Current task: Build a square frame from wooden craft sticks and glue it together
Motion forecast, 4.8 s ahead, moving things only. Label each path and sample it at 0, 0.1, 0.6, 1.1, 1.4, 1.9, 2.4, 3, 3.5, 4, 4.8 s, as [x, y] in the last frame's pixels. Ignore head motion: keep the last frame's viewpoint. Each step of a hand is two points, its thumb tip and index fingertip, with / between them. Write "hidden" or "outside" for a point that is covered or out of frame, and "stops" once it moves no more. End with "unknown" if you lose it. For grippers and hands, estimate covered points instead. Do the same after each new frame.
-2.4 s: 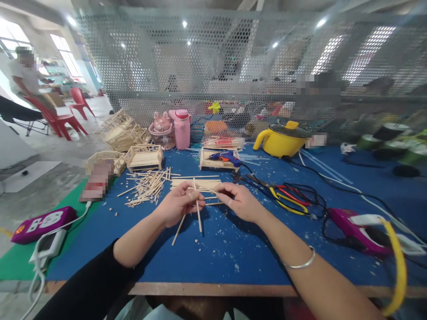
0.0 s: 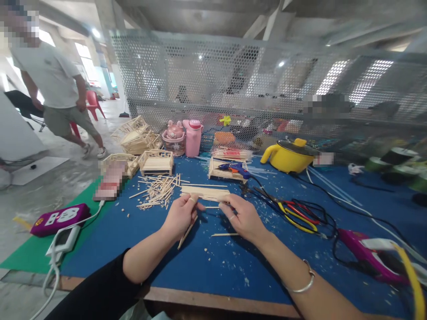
thin wooden stick: [188, 230] [188, 230] [188, 230] [188, 230] [188, 230] [188, 230] [184, 243] [190, 230] [195, 220] [199, 221] [187, 190]
thin wooden stick: [183, 231] [181, 219] [178, 207] [178, 207] [178, 207] [179, 214] [218, 212] [209, 210] [216, 211] [218, 199] [211, 213]
thin wooden stick: [211, 207] [211, 207] [204, 215] [193, 226] [194, 225] [225, 214] stops
thin wooden stick: [207, 188] [206, 186] [195, 182] [194, 176] [195, 176] [209, 185] hidden hidden hidden hidden hidden
left hand: [221, 196]/[223, 204] [213, 191]/[216, 194] [204, 188]/[208, 190] [199, 186]/[202, 187] [200, 187]/[204, 187] [212, 192]/[214, 196] [231, 217]/[231, 219] [195, 207]/[200, 199] [224, 205]/[227, 202] [227, 209]/[229, 205] [215, 190]/[208, 196]
right hand: [247, 207]/[243, 204] [252, 199]/[245, 193] [240, 208]/[238, 210] [233, 228]/[227, 227] [234, 225]/[229, 225] [256, 203]/[250, 200] [245, 224]/[244, 217] [241, 222]/[239, 223] [252, 214]/[250, 215] [253, 206]/[248, 208] [251, 221]/[246, 221]

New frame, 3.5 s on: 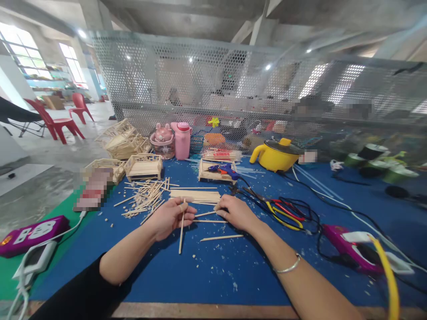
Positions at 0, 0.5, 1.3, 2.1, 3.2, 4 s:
thin wooden stick: [181, 227] [186, 226] [174, 195] [202, 214] [204, 211] [207, 216]
thin wooden stick: [206, 214] [207, 203] [200, 217] [196, 227] [201, 228] [201, 228]
left hand: [213, 209]/[216, 205] [215, 212]/[218, 208] [203, 193]/[196, 200] [221, 218]/[218, 217] [210, 216]/[212, 220] [203, 203]/[203, 205]
right hand: [242, 215]/[240, 217] [241, 208]/[237, 210] [240, 223]/[236, 223] [237, 229]/[235, 232] [243, 218]/[244, 220] [249, 208]/[249, 210]

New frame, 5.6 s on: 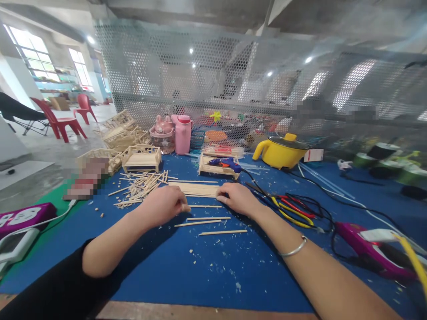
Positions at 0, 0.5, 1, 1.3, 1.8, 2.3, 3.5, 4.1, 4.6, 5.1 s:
thin wooden stick: [223, 232] [223, 232] [223, 232] [223, 232] [223, 232] [218, 226] [209, 224] [206, 224] [210, 225] [201, 222]
thin wooden stick: [198, 223] [208, 221] [215, 230] [206, 223] [191, 212] [174, 200] stops
thin wooden stick: hidden hidden hidden [226, 176] [202, 223] [213, 223] [225, 202] [225, 202] [226, 206] [192, 238]
left hand: [211, 212]/[207, 214] [213, 229]/[215, 230] [217, 228]/[219, 233] [181, 209]/[186, 209] [209, 221]/[211, 220] [209, 227]/[216, 236] [217, 236]/[216, 239] [209, 236]/[205, 245] [210, 238]/[207, 242] [211, 219]/[209, 235]
right hand: [241, 201]/[242, 203] [242, 204]/[243, 206] [248, 200]/[248, 203] [260, 200]/[259, 202] [251, 228]/[248, 231] [265, 236]/[269, 240] [248, 235]/[250, 241] [249, 236]/[248, 244] [259, 221]/[262, 225] [238, 226]/[234, 233]

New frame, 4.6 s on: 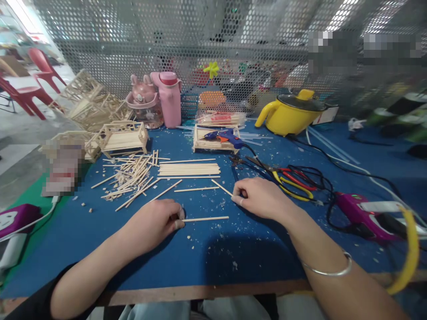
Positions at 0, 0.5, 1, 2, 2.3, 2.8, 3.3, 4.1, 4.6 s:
thin wooden stick: [205, 219] [190, 229] [190, 229] [191, 221] [192, 221] [192, 220] [192, 220] [198, 219] [198, 219]
thin wooden stick: [223, 188] [185, 234] [162, 223] [169, 218] [169, 218] [169, 222] [168, 217] [168, 212] [168, 211]
left hand: [208, 226]/[205, 229] [205, 214]/[205, 226] [192, 230]/[192, 222] [200, 228]/[197, 216] [201, 229]/[199, 216] [187, 226]/[188, 219] [196, 236]/[190, 225] [197, 229]/[191, 227] [188, 231]/[193, 222]
right hand: [258, 202]/[262, 205] [235, 218]/[231, 222] [233, 210]/[225, 198] [228, 222]/[229, 224] [228, 222]/[228, 224] [228, 224]/[226, 219] [228, 222]/[225, 218] [287, 168]/[283, 168] [287, 183]/[281, 182]

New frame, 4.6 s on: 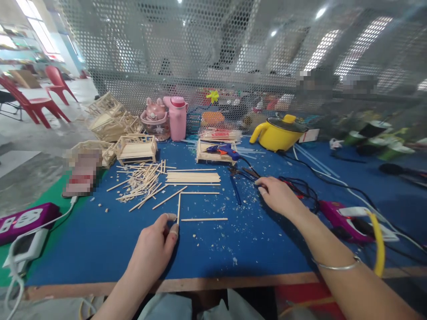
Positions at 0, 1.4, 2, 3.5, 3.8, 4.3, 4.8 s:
blue-handled cutting pliers: [239, 178] [253, 203] [261, 220] [217, 209] [218, 211] [213, 206] [240, 183]
thin wooden stick: [179, 212] [175, 219] [181, 233] [189, 195] [192, 196] [196, 192] hidden
left hand: [197, 230]/[199, 223] [193, 224]/[198, 231] [205, 227]/[205, 229] [224, 196]/[220, 209] [224, 198]/[222, 212] [223, 194]/[220, 210] [201, 187]/[199, 193]
right hand: [281, 192]/[276, 191] [281, 210]/[276, 197] [295, 228]/[273, 221] [260, 230]/[234, 196] [259, 230]/[233, 200] [248, 220]/[234, 209] [272, 200]/[265, 186]

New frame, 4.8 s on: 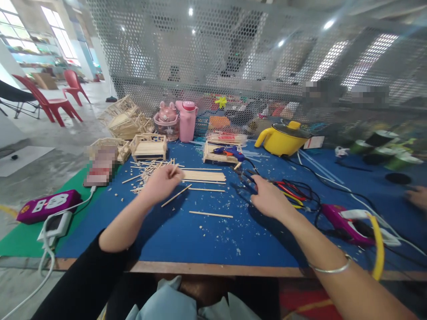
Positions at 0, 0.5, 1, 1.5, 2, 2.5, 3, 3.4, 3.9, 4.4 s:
short wooden stick: hidden hidden hidden hidden hidden hidden hidden [130, 174] [155, 154] [167, 153]
left hand: [212, 182]/[209, 188] [198, 198]/[197, 204] [190, 198]/[186, 202] [175, 189]/[173, 191] [179, 184]/[177, 188] [174, 182]/[173, 183] [173, 182]/[172, 186] [164, 169]/[172, 167] [182, 161]/[179, 168] [184, 160]/[187, 163]
right hand: [277, 199]/[270, 187] [282, 202]/[279, 180] [280, 196]/[276, 177] [269, 198]/[267, 177] [267, 196]/[266, 176] [266, 192]/[267, 176] [265, 193]/[265, 177] [264, 193]/[264, 177] [264, 194]/[263, 177] [267, 192]/[266, 178]

